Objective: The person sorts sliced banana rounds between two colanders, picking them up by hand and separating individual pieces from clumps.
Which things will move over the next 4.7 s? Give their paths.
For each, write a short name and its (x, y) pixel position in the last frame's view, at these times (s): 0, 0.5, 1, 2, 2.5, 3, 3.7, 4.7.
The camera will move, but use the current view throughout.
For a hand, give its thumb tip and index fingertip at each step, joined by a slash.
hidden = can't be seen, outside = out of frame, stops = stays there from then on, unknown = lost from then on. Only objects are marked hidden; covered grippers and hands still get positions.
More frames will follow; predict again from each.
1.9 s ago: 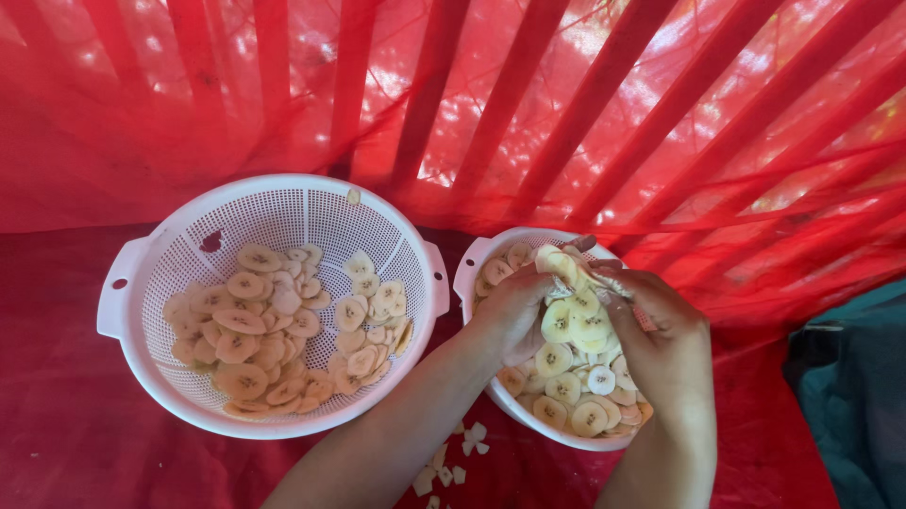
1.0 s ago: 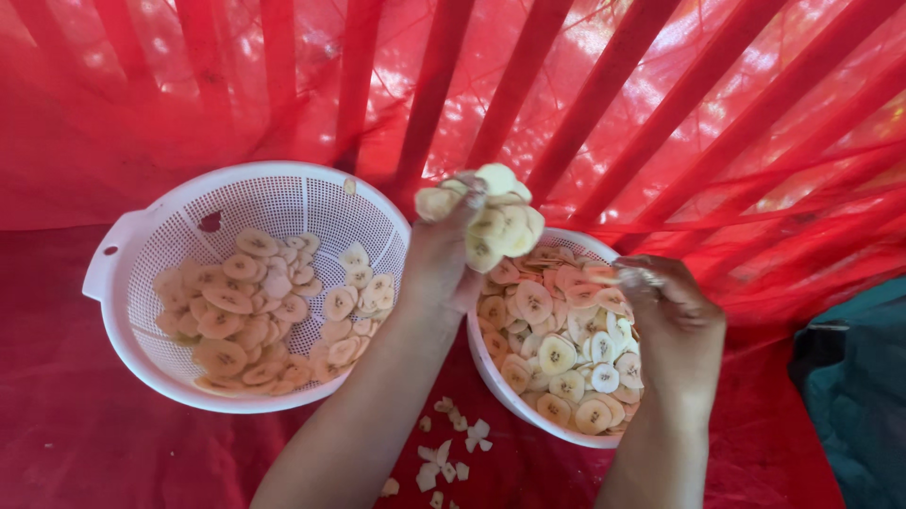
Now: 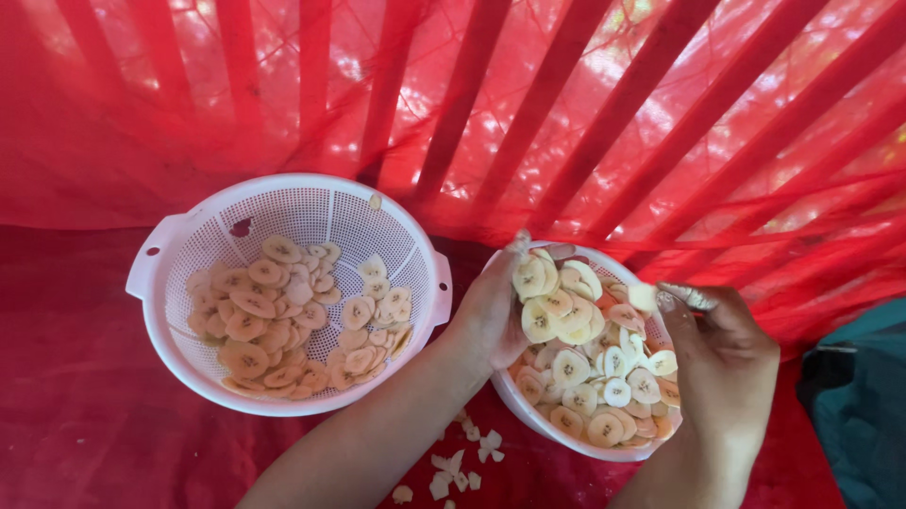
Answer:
handful of banana slices: (556, 297) (558, 312) (566, 314) (573, 338) (577, 345) (565, 304) (557, 322) (566, 328)
left hand: (520, 238)/(570, 254) (540, 252)/(576, 262) (546, 267)/(579, 265) (564, 275)/(601, 294) (570, 283)/(602, 300) (535, 245)/(582, 252) (552, 261)/(590, 269) (551, 260)/(590, 270)
right hand: (667, 298)/(673, 284) (578, 308)/(590, 279) (619, 291)/(631, 265) (615, 290)/(616, 275) (599, 304)/(598, 283) (516, 419)/(502, 399) (569, 316)/(569, 291) (585, 315)/(579, 289)

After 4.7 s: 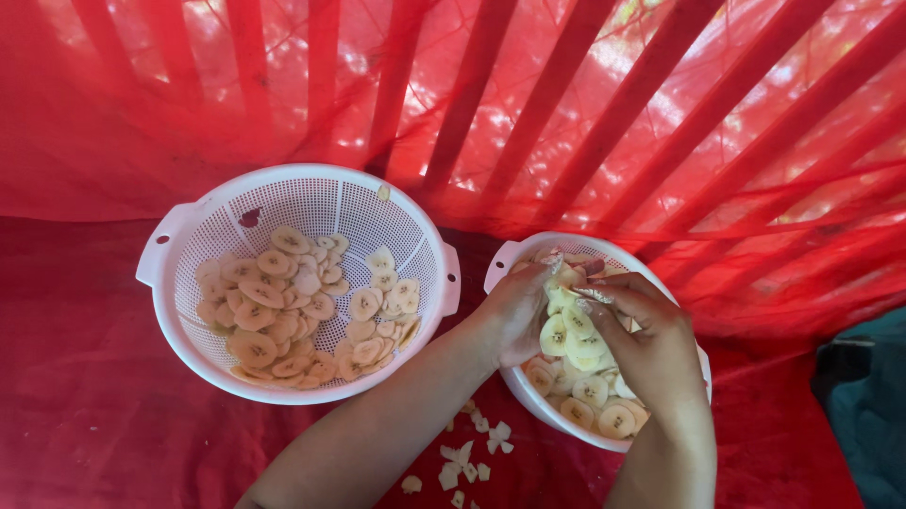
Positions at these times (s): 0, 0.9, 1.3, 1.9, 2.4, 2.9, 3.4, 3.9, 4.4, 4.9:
handful of banana slices: (571, 322) (589, 350) (586, 324) (581, 320) (582, 319) (580, 316) (570, 299) (575, 320) (575, 330) (576, 339)
left hand: (555, 254)/(595, 264) (590, 277)/(629, 304) (578, 326)/(614, 278) (568, 319)/(580, 250) (571, 313)/(580, 248) (569, 310)/(585, 245) (560, 292)/(565, 234) (595, 303)/(601, 288) (587, 294)/(599, 286) (586, 291)/(605, 276)
right hand: (590, 310)/(583, 283) (611, 294)/(609, 279) (659, 277)/(666, 260) (670, 287)/(707, 257) (642, 284)/(646, 263) (635, 293)/(636, 280) (683, 281)/(700, 275) (626, 296)/(644, 280) (651, 294)/(670, 281) (616, 299)/(624, 284)

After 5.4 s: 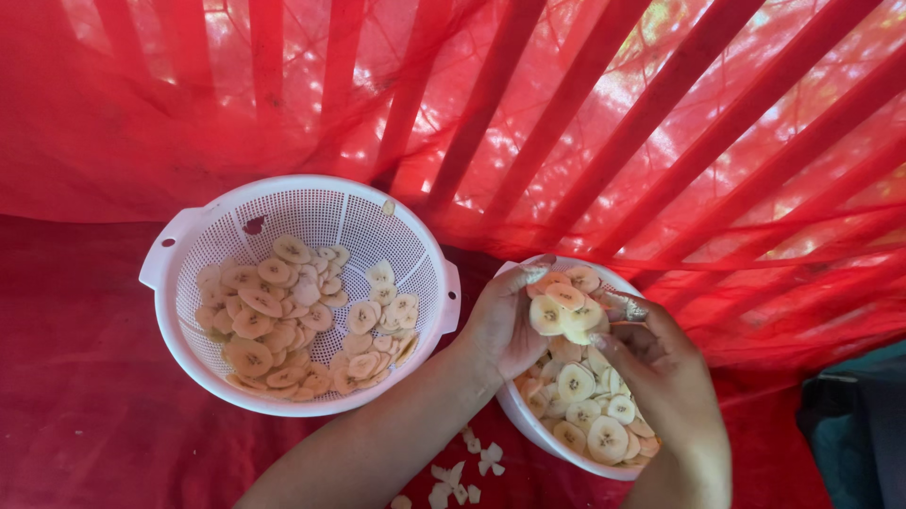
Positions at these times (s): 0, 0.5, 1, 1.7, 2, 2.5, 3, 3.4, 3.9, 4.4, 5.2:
handful of banana slices: (565, 304) (571, 306) (591, 333) (578, 321) (578, 314) (580, 327) (575, 318) (574, 321) (575, 311) (577, 310) (555, 286)
left hand: (541, 266)/(564, 262) (583, 319)/(587, 265) (577, 334)/(597, 289) (597, 316)/(593, 313) (577, 315)/(587, 266) (573, 336)/(581, 260) (577, 322)/(585, 264) (583, 322)/(582, 268) (574, 305)/(571, 259) (581, 321)/(581, 265) (563, 279)/(570, 246)
right hand: (600, 340)/(604, 313) (590, 341)/(593, 299) (663, 307)/(665, 283) (637, 319)/(644, 294) (680, 307)/(678, 297) (637, 317)/(643, 302) (604, 346)/(605, 303) (601, 337)/(606, 299) (653, 312)/(658, 291) (602, 331)/(613, 309) (651, 321)/(659, 306)

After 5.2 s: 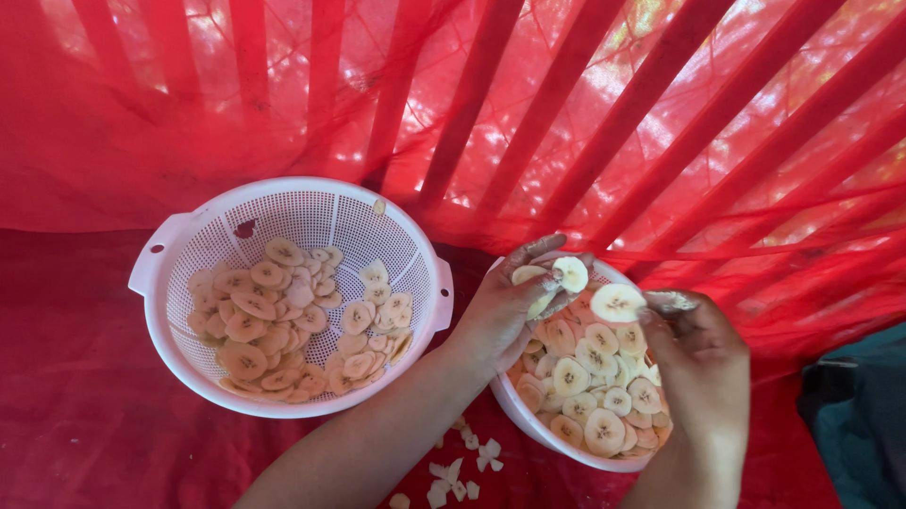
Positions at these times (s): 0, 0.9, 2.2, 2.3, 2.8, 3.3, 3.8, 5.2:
handful of banana slices: (548, 281) (564, 317) (567, 303) (565, 299) (575, 309) hidden hidden hidden
clump of banana slices: (299, 269) (299, 269) (299, 269) (299, 269) (299, 269) (299, 269) (307, 281) (288, 286)
left hand: (555, 274)/(562, 241) (563, 271)/(600, 270) (548, 265)/(592, 254) (548, 260)/(603, 255) (572, 279)/(588, 235) (578, 247)/(549, 204) (325, 260)/(322, 237) (307, 298)/(321, 263)
right hand: (645, 314)/(653, 299) (568, 333)/(583, 292) (587, 325)/(599, 283) (598, 325)/(611, 287) (630, 315)/(631, 292) (648, 298)/(648, 284) (676, 305)/(676, 290) (699, 314)/(701, 301)

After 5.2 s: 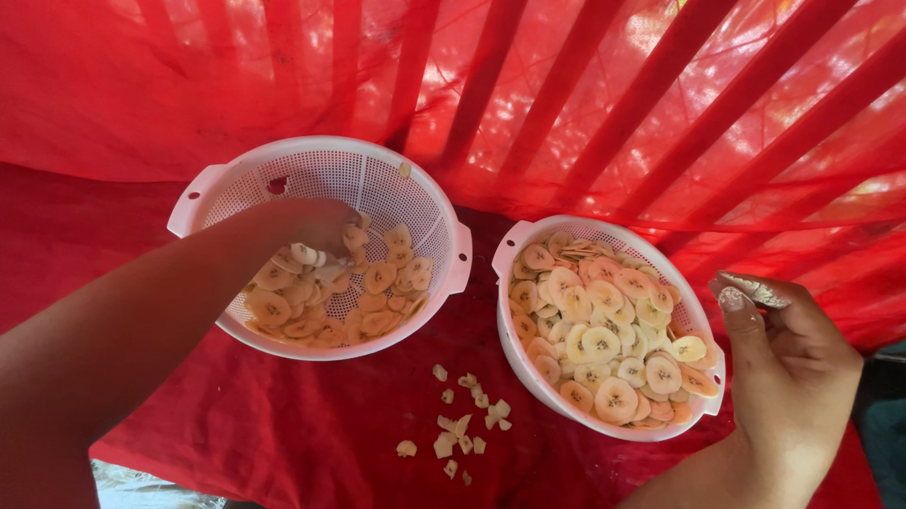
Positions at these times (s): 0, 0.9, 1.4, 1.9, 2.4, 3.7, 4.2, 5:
clump of banana slices: (323, 250) (552, 235) (562, 234) (606, 286) (609, 298) (559, 254) (569, 267) (597, 301)
left hand: (341, 265)/(356, 234) (555, 209)/(574, 209) (553, 212)/(585, 218) (588, 256)/(627, 264) (602, 269)/(635, 276) (531, 222)/(589, 219) (549, 230)/(605, 232) (614, 280)/(627, 268)
right hand: (733, 294)/(736, 280) (601, 285)/(597, 250) (696, 288)/(696, 261) (671, 276)/(675, 252) (698, 272)/(710, 254) (624, 280)/(637, 267) (633, 292)/(642, 260) (666, 273)/(669, 269)

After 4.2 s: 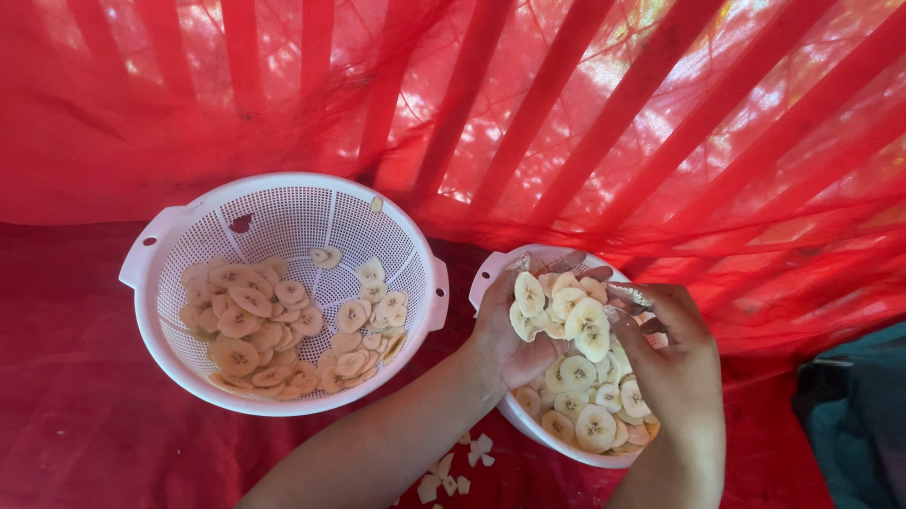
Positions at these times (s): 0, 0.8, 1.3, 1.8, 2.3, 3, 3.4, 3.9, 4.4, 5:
clump of banana slices: (561, 310) (586, 337) (572, 321) (566, 307) (564, 298) (551, 278) (558, 292) (570, 301) (572, 299) (580, 315)
left hand: (526, 257)/(580, 258) (591, 304)/(601, 290) (578, 287)/(589, 277) (568, 286)/(582, 250) (561, 286)/(564, 233) (552, 273)/(549, 216) (547, 263)/(560, 233) (565, 278)/(568, 234) (567, 286)/(563, 238) (597, 324)/(578, 255)
right hand: (610, 316)/(617, 284) (639, 295)/(640, 291) (655, 302)/(665, 282) (637, 305)/(645, 288) (599, 319)/(606, 305) (610, 310)/(617, 293) (586, 327)/(594, 290) (578, 326)/(586, 282) (662, 300)/(656, 290) (614, 313)/(612, 295)

